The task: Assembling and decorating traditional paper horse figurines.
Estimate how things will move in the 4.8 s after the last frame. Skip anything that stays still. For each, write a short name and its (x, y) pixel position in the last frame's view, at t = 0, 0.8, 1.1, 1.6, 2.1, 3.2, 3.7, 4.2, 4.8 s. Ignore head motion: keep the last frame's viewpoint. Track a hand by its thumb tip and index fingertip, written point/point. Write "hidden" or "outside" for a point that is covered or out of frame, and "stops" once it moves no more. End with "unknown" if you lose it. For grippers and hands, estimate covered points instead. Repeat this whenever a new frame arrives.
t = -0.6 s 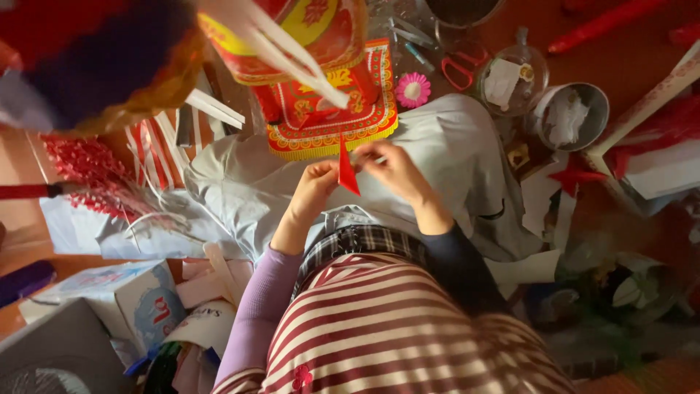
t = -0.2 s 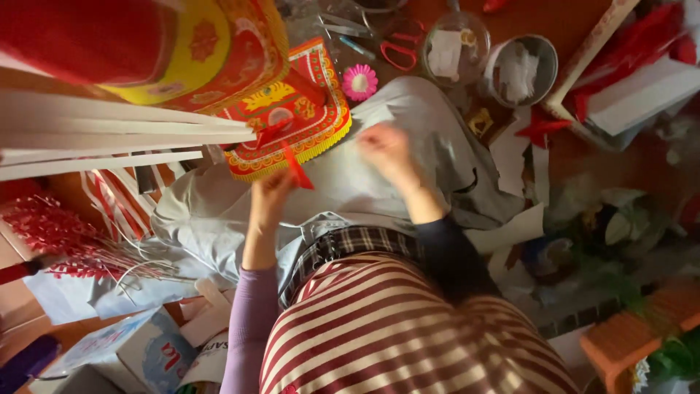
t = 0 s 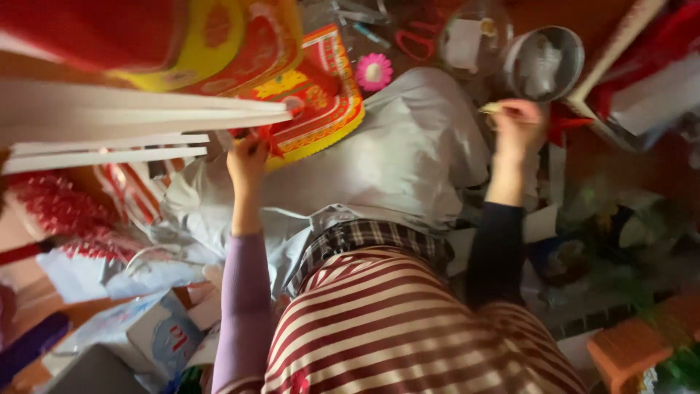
folded red paper piece: (262, 138) hidden hidden hidden (289, 138) (244, 157) (217, 162) (207, 166) (218, 160)
thin glue applicator stick: hidden hidden hidden outside outside (396, 131) (310, 167) (309, 168) (291, 178)
left hand: (265, 143)/(265, 146) (286, 117)/(290, 102) (284, 131)/(284, 116) (288, 144)/(292, 132) (290, 160)/(290, 154) (262, 173)/(262, 168) (237, 180)/(245, 175) (227, 184)/(239, 178) (230, 180)/(239, 184)
right hand: (496, 107)/(502, 104) (401, 19)/outside (417, 3)/outside (412, 30)/(403, 19) (406, 41)/(406, 24) (411, 146)/(400, 138) (357, 188)/(347, 178) (355, 190)/(345, 181) (338, 182)/(327, 175)

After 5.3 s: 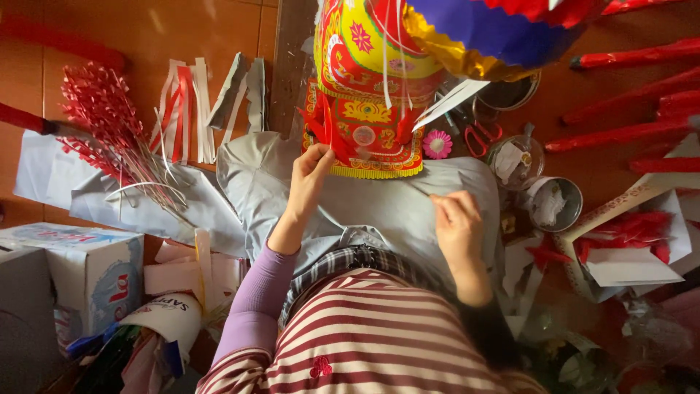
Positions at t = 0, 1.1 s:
folded red paper piece: (329, 131) (383, 157)
left hand: (332, 154)/(338, 158) (385, 181)/(384, 178)
right hand: (433, 203)/(433, 197) (453, 156)/(456, 135)

